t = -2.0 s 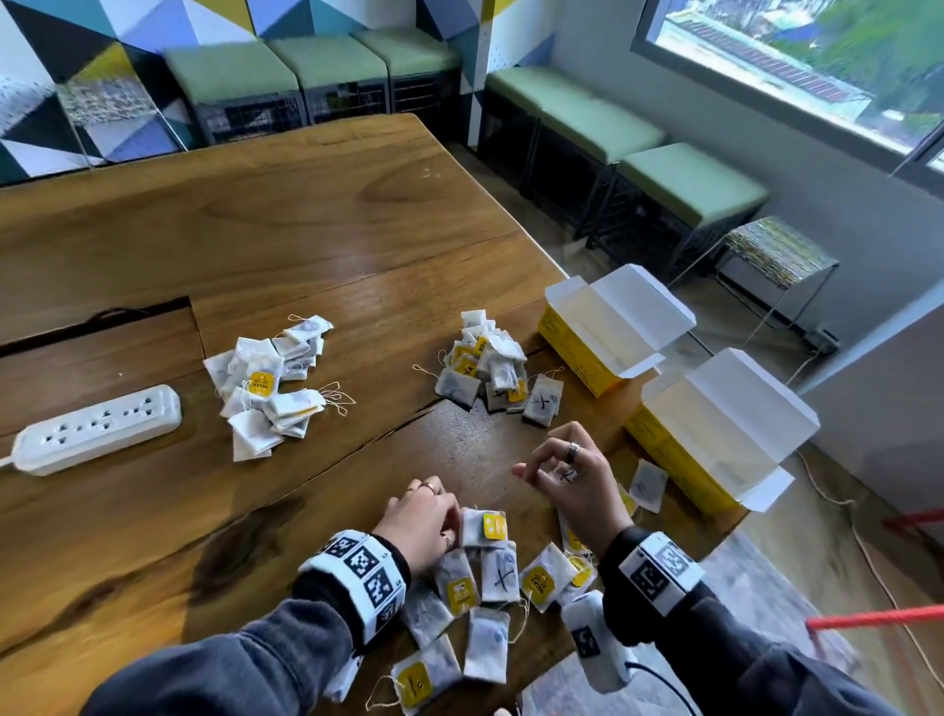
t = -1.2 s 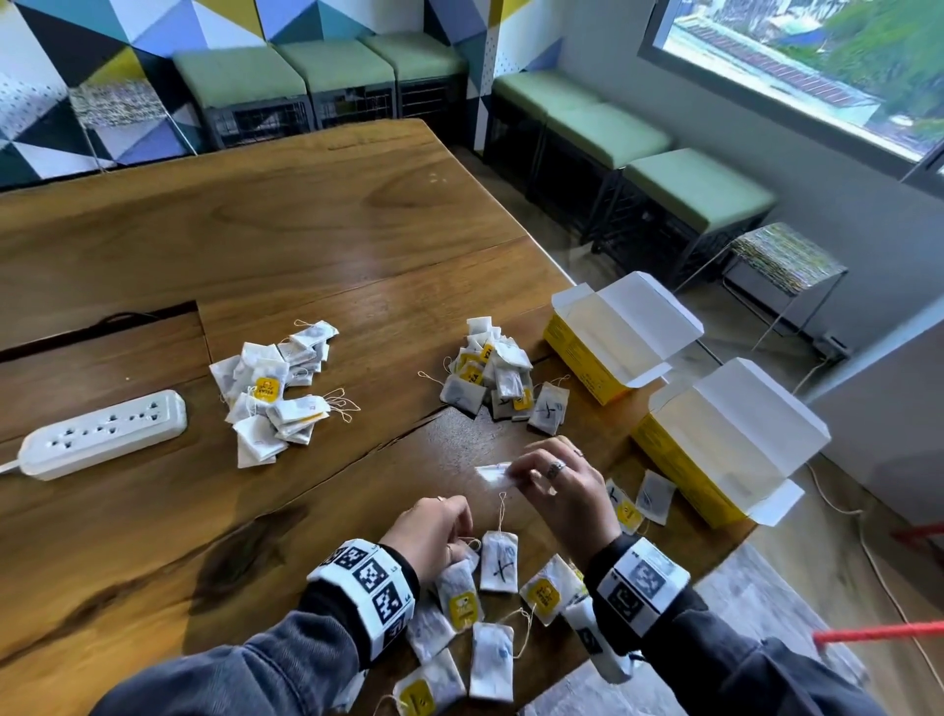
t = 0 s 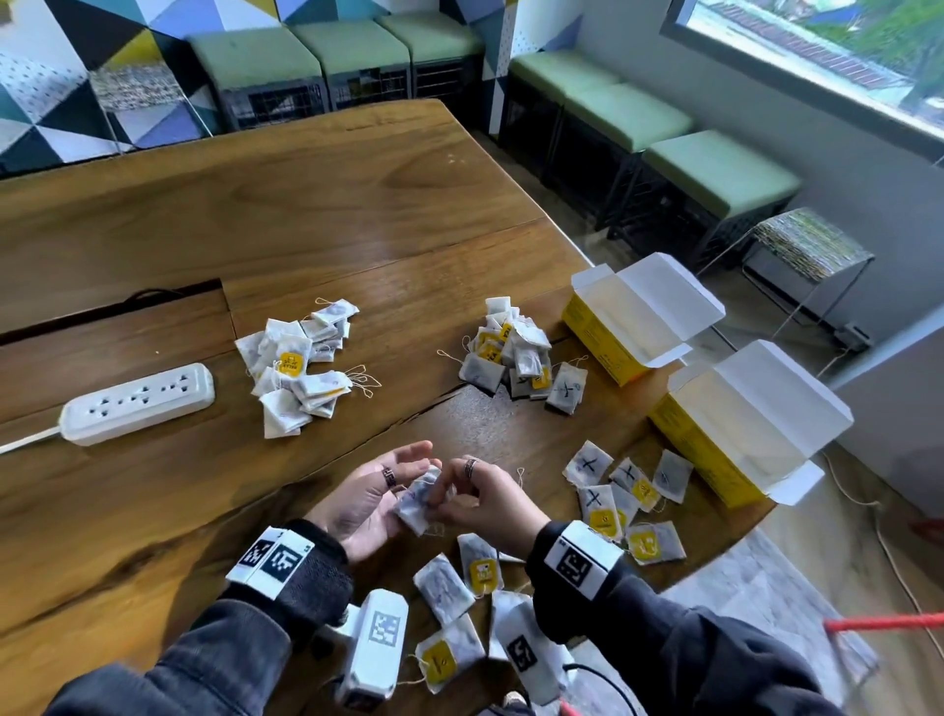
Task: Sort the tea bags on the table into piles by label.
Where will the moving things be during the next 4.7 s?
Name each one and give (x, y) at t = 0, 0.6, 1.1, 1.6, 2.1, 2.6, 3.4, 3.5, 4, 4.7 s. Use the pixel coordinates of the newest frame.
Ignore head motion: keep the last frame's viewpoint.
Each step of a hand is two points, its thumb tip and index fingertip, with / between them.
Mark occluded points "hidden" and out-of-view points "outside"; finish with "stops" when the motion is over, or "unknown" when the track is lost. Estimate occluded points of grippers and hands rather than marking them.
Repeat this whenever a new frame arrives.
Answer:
tea bag with yellow tag: (419, 500) (369, 486) (353, 500) (338, 553) hidden hidden hidden hidden hidden hidden
white tea bag: (415, 515) (365, 509) (360, 535) (335, 580) hidden hidden hidden hidden hidden hidden
tea bag with yellow B tag: (481, 564) (481, 564) (481, 564) (481, 564) (481, 564) (481, 564) (481, 564) (481, 564) (481, 562) (432, 533)
tea bag with X mark: (517, 538) (517, 538) (517, 538) (517, 538) (517, 538) (517, 538) (517, 538) (517, 538) (517, 538) (491, 515)
white tea bag: (444, 589) (444, 589) (444, 589) (428, 565) (367, 540) (340, 581) (375, 536) (384, 533) hidden hidden
tea bag with yellow tag: (450, 652) (450, 652) (450, 652) (450, 652) (450, 652) (439, 591) (462, 504) (506, 482) (536, 534) (509, 516)
left hand: (427, 468)/(435, 444) (368, 451)/(424, 470) (371, 515)/(380, 459) (348, 506)/(373, 504) (383, 543)/(399, 504) (357, 576)/(371, 567) (413, 534)/(422, 525) (406, 542)/(424, 522) (491, 565)/(484, 535) (421, 530)/(417, 490)
right hand: (429, 519)/(435, 506) (384, 500)/(389, 492) (419, 518)/(412, 500) (423, 564)/(428, 528) (413, 503)/(410, 498) (427, 591)/(420, 564) (440, 513)/(438, 497) (492, 484)/(491, 467) (516, 544)/(541, 537) (491, 520)/(508, 500)

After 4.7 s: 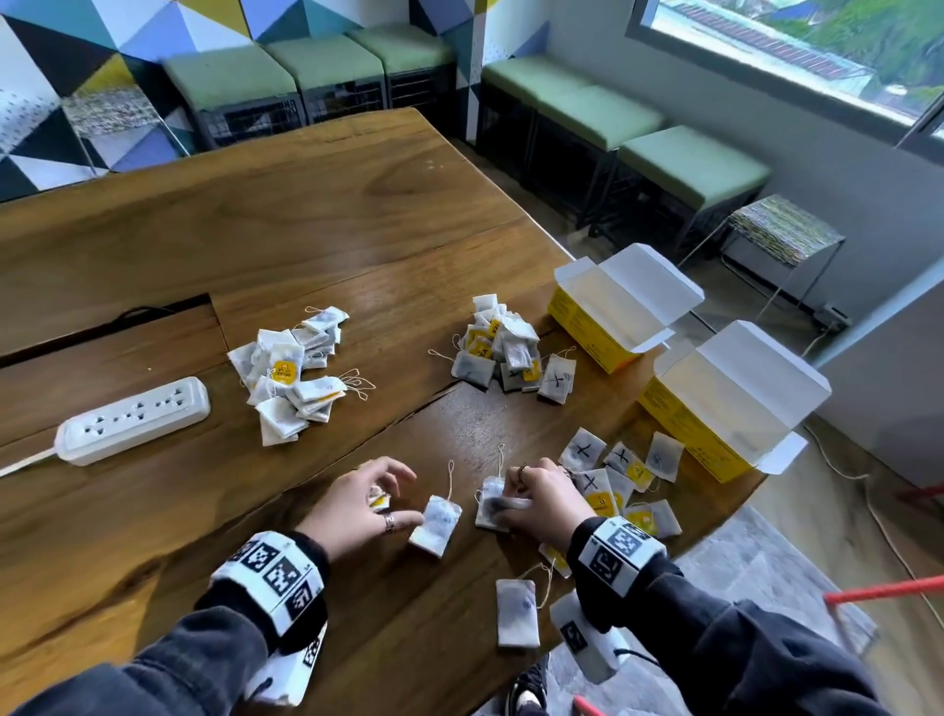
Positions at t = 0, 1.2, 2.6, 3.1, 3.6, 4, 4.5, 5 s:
tea bag with yellow B tag: (435, 526) (453, 534) (467, 517) (442, 478) (309, 377) hidden hidden hidden
tea bag with X mark: (491, 505) (512, 548) (573, 464) (570, 452) (557, 394) (563, 413) stops
tea bag with yellow B tag: (568, 545) (568, 545) (568, 545) (568, 545) (568, 545) (568, 545) (568, 545) (563, 509)
tea bag with X mark: (583, 450) (583, 450) (583, 450) (575, 451) (560, 397) (581, 405) stops
left hand: (424, 523)/(418, 485) (458, 516)/(439, 503) (502, 468)/(518, 482) (444, 486)/(470, 428) (315, 375)/(319, 351) (297, 391)/(303, 353) (552, 520)/(548, 483) (559, 501)/(568, 481)
right hand: (491, 511)/(507, 490) (503, 571)/(502, 547) (549, 463)/(558, 459) (563, 455)/(574, 431) (544, 379)/(566, 377) (569, 372)/(577, 370) (642, 493)/(638, 480) (642, 516)/(644, 505)

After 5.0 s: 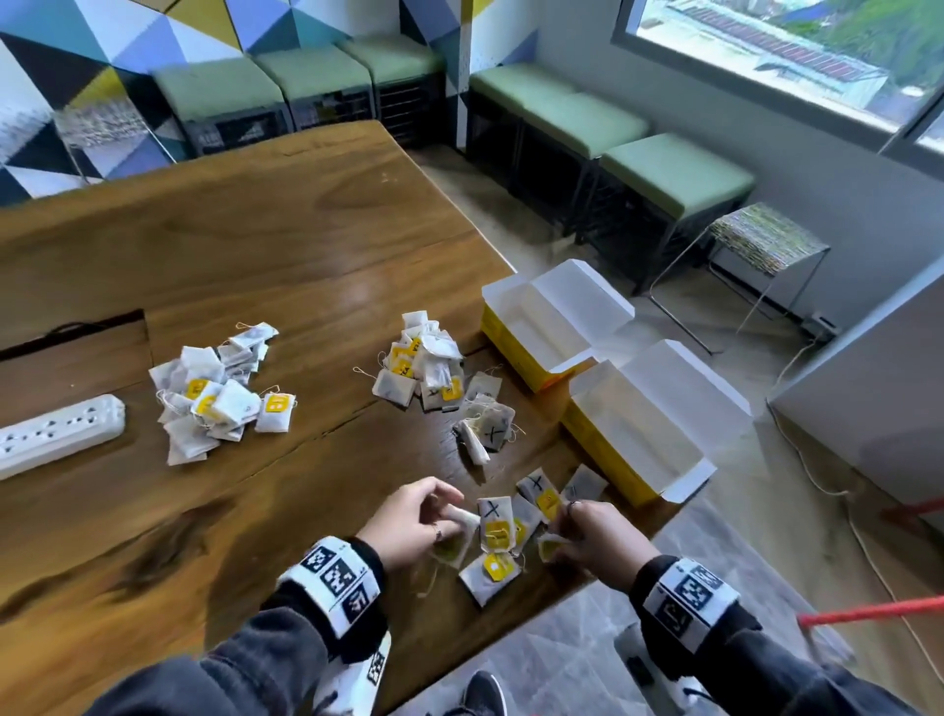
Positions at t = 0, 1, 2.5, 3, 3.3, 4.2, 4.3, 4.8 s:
tea bag with yellow B tag: (454, 536) (454, 489) (396, 530) (436, 526) (440, 519) (472, 493) (498, 513) (490, 500)
tea bag with yellow tag: (490, 574) (490, 574) (490, 574) (449, 540) (451, 545) (463, 521) hidden hidden
X-marked tea bag with yellow tag: (497, 524) hidden (521, 505) (505, 483) (539, 484) (574, 490) (579, 496) (578, 514)
X-marked tea bag with yellow tag: (540, 495) hidden hidden (523, 498) (546, 501) (572, 506) (578, 510) (576, 526)
tea bag with yellow B tag: (555, 546) (467, 503) hidden hidden hidden hidden hidden hidden
left hand: (455, 526)/(464, 506) (493, 482)/(497, 473) (404, 552)/(428, 528) (451, 541)/(440, 522) (449, 528)/(446, 498) (507, 524)/(513, 492) (534, 547)/(517, 496) (517, 524)/(511, 501)
right hand: (544, 542)/(550, 530) (485, 502)/(484, 503) (524, 497)/(517, 488) (509, 469)/(503, 464) (538, 468)/(540, 457) (565, 480)/(563, 469) (576, 488)/(563, 475) (569, 498)/(563, 493)

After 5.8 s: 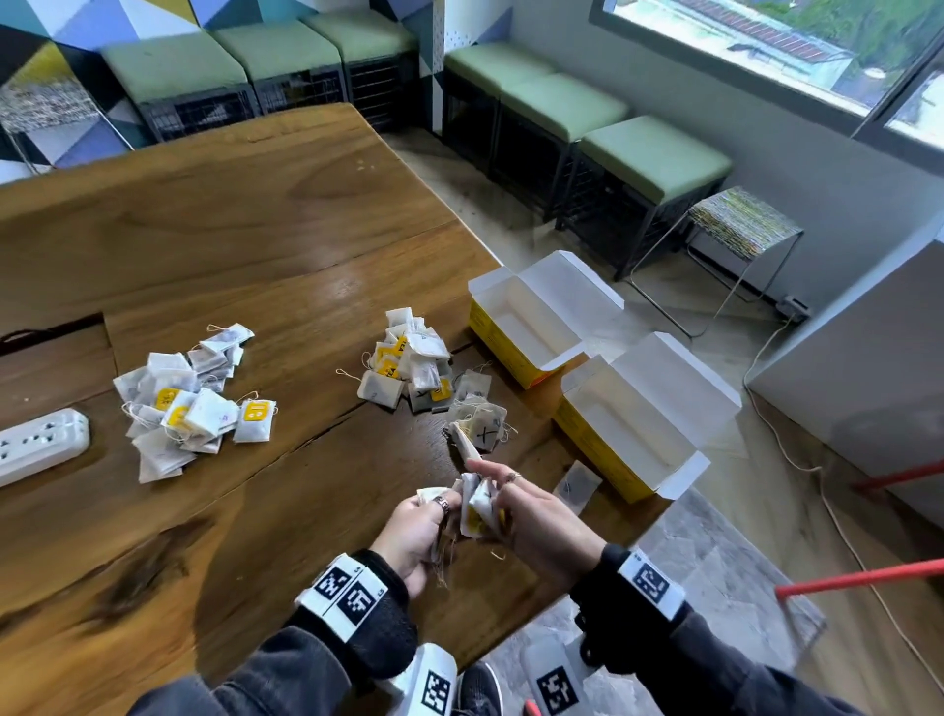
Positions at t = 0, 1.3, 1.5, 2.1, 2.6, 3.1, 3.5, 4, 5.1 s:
X-marked tea bag with yellow tag: (479, 505) (428, 345) (422, 358) hidden hidden hidden hidden hidden hidden
white tea bag with faint mark: (577, 486) (577, 486) (577, 486) (577, 486) (577, 486) (542, 478) (509, 471) (408, 459) (454, 405)
left hand: (464, 495)/(473, 501) (416, 385)/(407, 396) (414, 384)/(411, 393) (348, 387)/(353, 382) (197, 428)/(200, 416) (187, 428)/(202, 409) (196, 411)/(203, 369) (393, 464)/(400, 448) (355, 474)/(359, 459)
right hand: (487, 495)/(458, 468) (424, 357)/(434, 333) (433, 347)/(434, 344) (454, 370)/(452, 359) (548, 437)/(527, 438) (563, 503)/(560, 465) (500, 475)/(504, 453) (413, 477)/(415, 475) (453, 400)/(462, 390)

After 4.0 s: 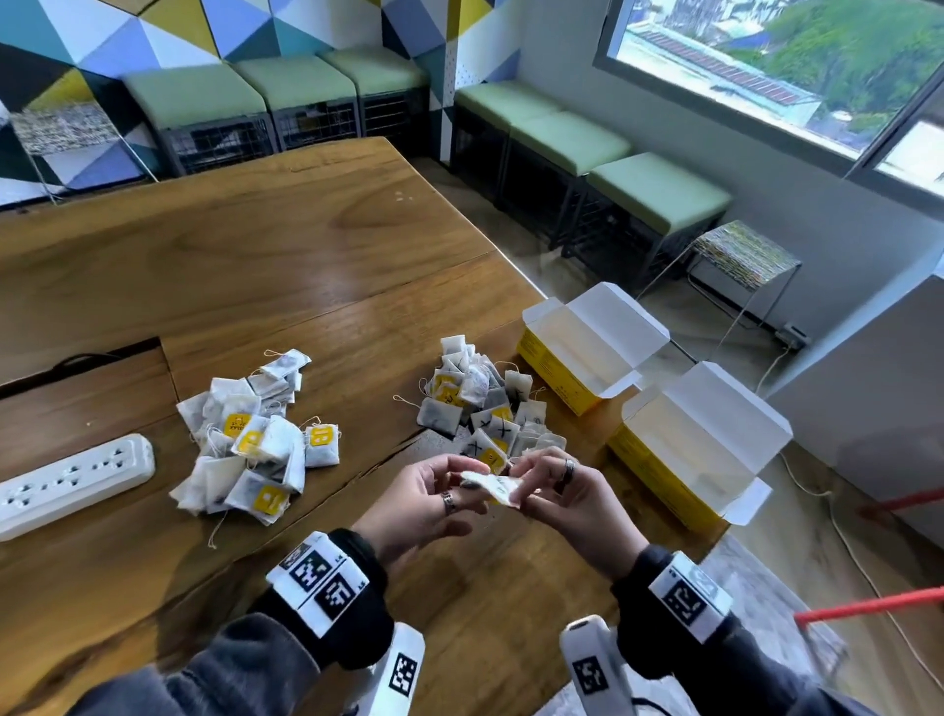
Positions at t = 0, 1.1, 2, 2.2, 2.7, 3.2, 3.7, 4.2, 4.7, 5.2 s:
white tea bag with faint mark: (493, 486) (514, 431) hidden hidden hidden hidden hidden hidden hidden hidden
left hand: (487, 491)/(491, 475) (429, 500)/(435, 486) (446, 469)/(441, 452) (435, 429)/(451, 407) (426, 412)/(434, 404) (455, 415)/(459, 403) (480, 430)/(469, 399) (455, 379)/(435, 353) (438, 387)/(441, 377) (457, 374)/(425, 342)
right hand: (508, 505)/(513, 503) (519, 427)/(527, 417) (510, 358)/(524, 359) (513, 375)/(528, 376) (545, 409)/(541, 405) (515, 408)/(519, 402) (495, 392)/(494, 389) (504, 385)/(503, 374) (496, 383)/(505, 377) (491, 395)/(485, 379)

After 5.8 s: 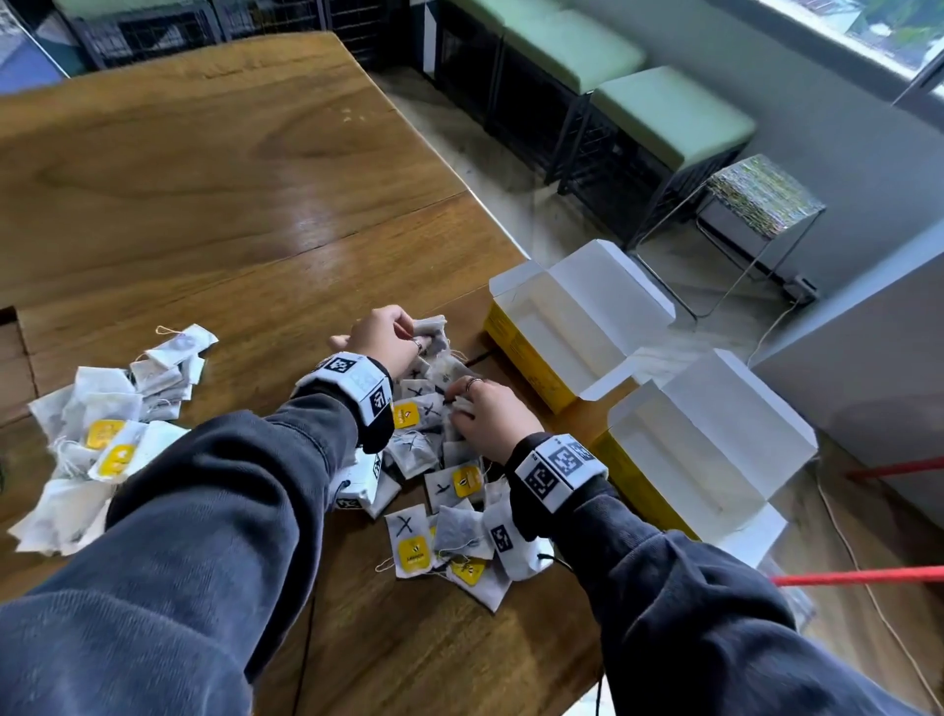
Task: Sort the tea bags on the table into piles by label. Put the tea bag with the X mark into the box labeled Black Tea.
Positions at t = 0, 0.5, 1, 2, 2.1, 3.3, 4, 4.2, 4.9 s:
yellow Lipton box labeled Black Tea: (706, 455) (706, 455) (706, 455) (706, 455) (706, 455) (615, 425) (413, 527) (363, 630) (339, 643)
white tea bag: (428, 326) (383, 354) (438, 391) (186, 456) (185, 456) (179, 462) stops
left hand: (422, 337)/(410, 339) (396, 340)/(404, 324) (436, 399)/(437, 384) (168, 460)/(173, 421) (160, 474)/(173, 426) (545, 492)/(499, 386) (292, 646)/(341, 507) (232, 658)/(316, 524) (201, 688)/(284, 552)
right hand: (455, 412)/(442, 395) (476, 378)/(481, 373) (450, 377)/(445, 377) (493, 452)/(480, 437) (559, 456)/(536, 442) (632, 606)/(574, 571) (487, 553)/(484, 510) (438, 669)/(454, 626) (423, 613)/(413, 664)

